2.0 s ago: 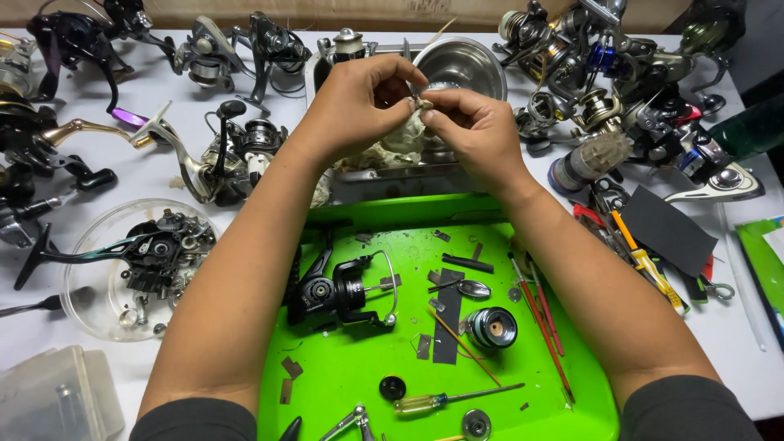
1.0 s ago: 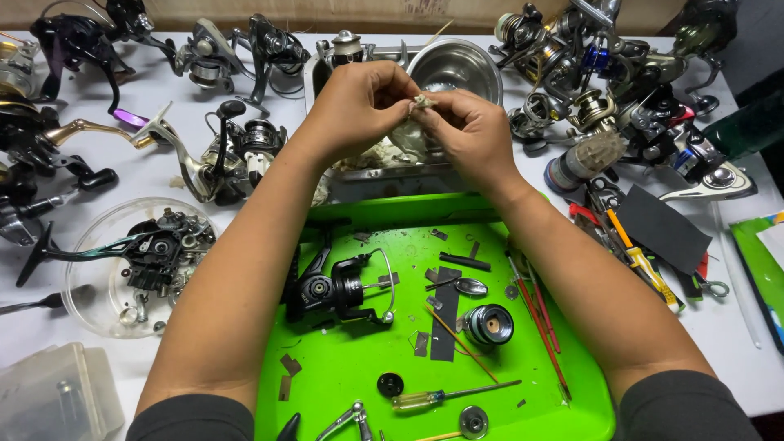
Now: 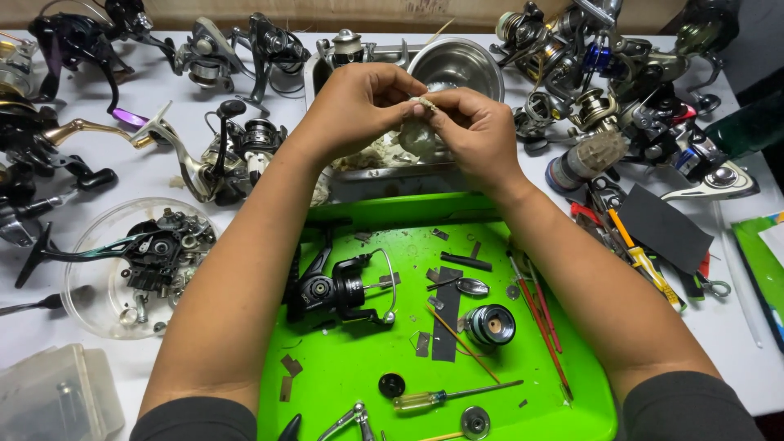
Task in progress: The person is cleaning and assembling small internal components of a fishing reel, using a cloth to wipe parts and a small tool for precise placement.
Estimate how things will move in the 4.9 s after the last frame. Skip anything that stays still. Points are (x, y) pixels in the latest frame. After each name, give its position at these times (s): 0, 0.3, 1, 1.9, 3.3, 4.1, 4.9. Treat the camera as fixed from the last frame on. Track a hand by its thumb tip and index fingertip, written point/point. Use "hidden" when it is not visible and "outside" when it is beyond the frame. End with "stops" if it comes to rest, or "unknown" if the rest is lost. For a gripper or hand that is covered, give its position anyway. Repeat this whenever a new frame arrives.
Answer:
stained off-white cloth: (418, 132) (412, 121) (423, 129) (415, 134) (404, 143) (392, 149) (392, 149)
left hand: (425, 109)/(426, 96) (409, 100)/(421, 90) (429, 96)/(429, 94) (428, 99)/(425, 93) (398, 117)/(419, 95) (420, 92)/(428, 95) (417, 94)/(425, 105)
right hand: (423, 113)/(421, 101) (436, 102)/(428, 83) (437, 107)/(431, 94) (427, 105)/(429, 90) (442, 95)/(441, 93) (442, 99)/(438, 86) (430, 109)/(432, 85)

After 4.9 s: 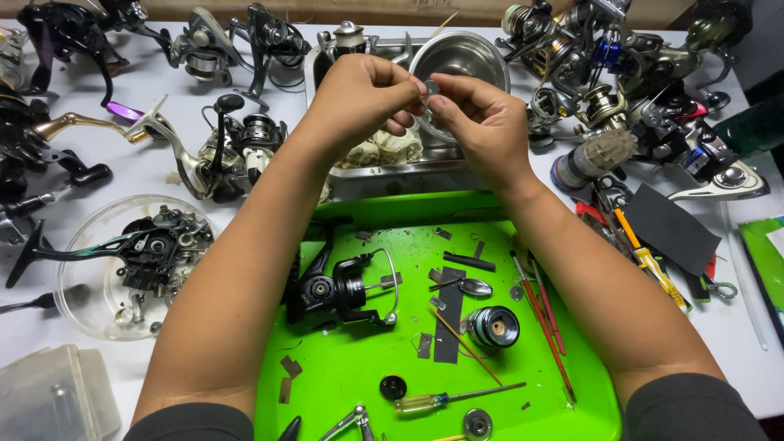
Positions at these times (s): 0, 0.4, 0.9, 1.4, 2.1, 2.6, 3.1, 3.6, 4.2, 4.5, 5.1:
stained off-white cloth: (390, 148) (390, 148) (409, 139) (421, 137) (413, 133) (415, 134) (407, 135) (411, 134) (409, 141) (411, 136) (404, 137)
left hand: (420, 88)/(427, 101) (409, 94)/(401, 111) (391, 141)/(387, 139) (411, 115)/(414, 114) (420, 86)/(421, 86) (428, 115)/(434, 71) (415, 102)/(425, 96) (423, 100)/(433, 90) (428, 95)/(438, 94) (424, 92)/(426, 92) (426, 75)/(404, 92)
right hand: (432, 105)/(435, 79) (446, 90)/(439, 90) (428, 107)/(432, 99) (429, 114)/(420, 101) (431, 108)/(422, 99) (433, 106)/(429, 81) (432, 106)/(441, 69) (436, 104)/(444, 96) (427, 107)/(430, 101) (429, 105)/(428, 85) (420, 111)/(424, 113)

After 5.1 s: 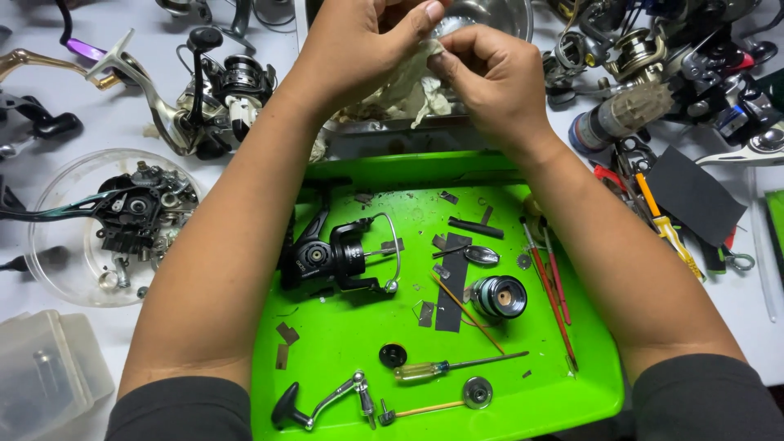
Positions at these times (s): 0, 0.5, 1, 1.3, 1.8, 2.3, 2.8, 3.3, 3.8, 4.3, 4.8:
stained off-white cloth: (409, 86) (408, 92) (410, 89) (408, 93) (419, 87) (428, 81) (423, 78) (404, 48) stops
small silver washer: hidden hidden hidden hidden hidden hidden hidden outside (442, 35) hidden hidden
left hand: (437, 8)/(411, 30) (435, 20)/(450, 13) (436, 14)/(447, 11) (432, 12)/(407, 37) (429, 31)/(406, 45) (434, 35)/(451, 37) (447, 35)/(454, 29) (415, 3)/outside (442, 24)/outside (432, 102)/(438, 97) (427, 107)/(427, 101)
right hand: (429, 55)/(433, 57) (431, 68)/(426, 46) (436, 60)/(433, 55) (426, 69)/(434, 69) (443, 51)/(438, 47) (448, 40)/(453, 46) (450, 38)/(448, 36) (436, 71)/(412, 51) (437, 46)/(442, 36) (541, 198)/(545, 185) (527, 302)/(513, 292)

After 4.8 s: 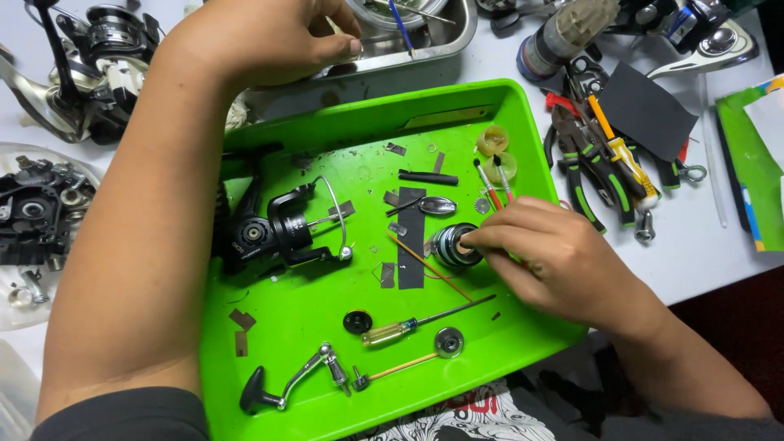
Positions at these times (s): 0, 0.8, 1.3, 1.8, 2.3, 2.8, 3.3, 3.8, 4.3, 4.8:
left hand: (352, 50)/(354, 44) (352, 48)/(354, 47) (350, 49)/(348, 47) (345, 50)/(345, 48) (325, 55)/(335, 51) outside outside outside outside outside
right hand: (483, 250)/(466, 242) (487, 249)/(469, 241) outside outside outside outside outside outside outside outside/(402, 6)

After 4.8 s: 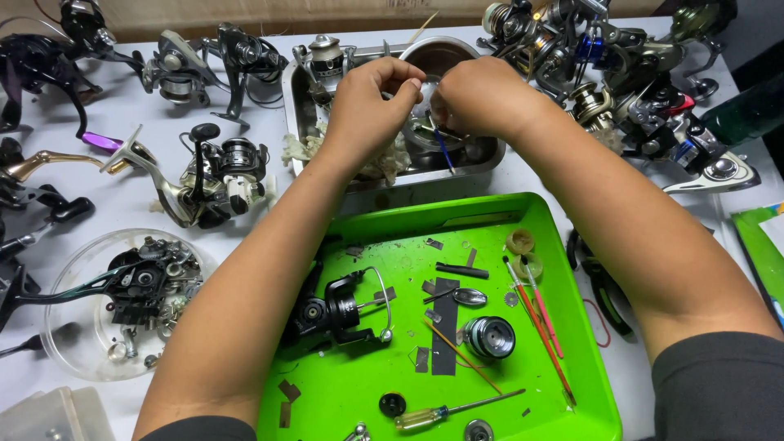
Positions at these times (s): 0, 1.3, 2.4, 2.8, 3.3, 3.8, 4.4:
small brown washer: hidden (421, 89) (418, 86) (416, 82) (422, 83) (421, 83) (426, 74)
small blue-handled brush: (442, 147) hidden (438, 101) (453, 92) (476, 77) (475, 80) (486, 74)
left hand: (412, 86)/(424, 83) (420, 85)/(420, 73) (420, 84)/(419, 75) (414, 84)/(417, 71) (423, 90)/(426, 70) (421, 91)/(424, 66) (421, 78)/(433, 63)
right hand: (449, 113)/(445, 124) (459, 154)/(434, 143) (444, 82)/(443, 75) (438, 97)/(437, 94) (453, 77)/(453, 72) (453, 78)/(453, 76) (464, 73)/(464, 70)

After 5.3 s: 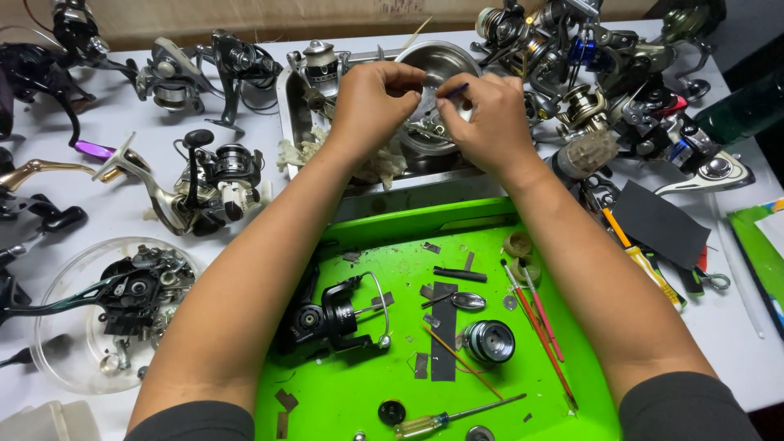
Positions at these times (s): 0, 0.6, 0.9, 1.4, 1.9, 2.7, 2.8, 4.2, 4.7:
small blue-handled brush: (452, 93) (459, 91) (464, 84) (465, 86) (460, 91) (471, 85) (471, 86) (478, 75) (462, 84)
left hand: (415, 94)/(426, 78) (423, 94)/(424, 71) (421, 96)/(427, 68) (418, 95)/(426, 67) (419, 95)/(426, 66) (422, 95)/(427, 67) (421, 95)/(427, 68) (418, 76)/(417, 61) (416, 81)/(421, 64)
right hand: (440, 102)/(437, 100) (438, 95)/(437, 89) (443, 85)/(441, 79) (443, 88)/(440, 82) (438, 93)/(435, 86) (445, 83)/(443, 78) (447, 86)/(443, 82) (463, 75)/(463, 75) (440, 84)/(441, 76)

